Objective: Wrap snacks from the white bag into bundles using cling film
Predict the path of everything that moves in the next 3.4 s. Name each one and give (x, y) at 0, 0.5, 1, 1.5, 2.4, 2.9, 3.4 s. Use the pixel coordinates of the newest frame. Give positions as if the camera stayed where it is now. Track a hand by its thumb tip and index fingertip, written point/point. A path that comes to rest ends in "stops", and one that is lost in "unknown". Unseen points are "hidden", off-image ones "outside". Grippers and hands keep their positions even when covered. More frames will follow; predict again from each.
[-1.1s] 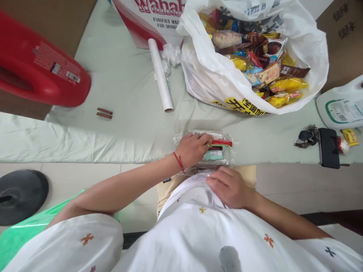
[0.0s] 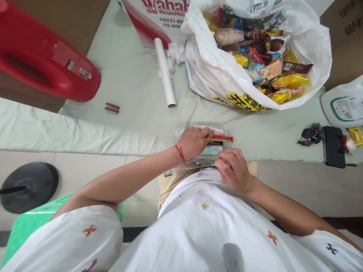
clear cling film sheet: (208, 150) (205, 143) (195, 140) (188, 139) (183, 137) (195, 135) (202, 136)
left hand: (207, 141)/(212, 134) (206, 140)/(209, 140) (185, 127)/(193, 127) (177, 147)/(171, 132) (151, 122)/(157, 127) (213, 141)/(215, 126) (213, 142)/(215, 125)
right hand: (220, 164)/(212, 165) (218, 127)/(215, 128) (212, 128)/(211, 131) (213, 129)/(211, 131) (213, 130)/(212, 133) (214, 128)/(213, 132) (230, 137)/(231, 137)

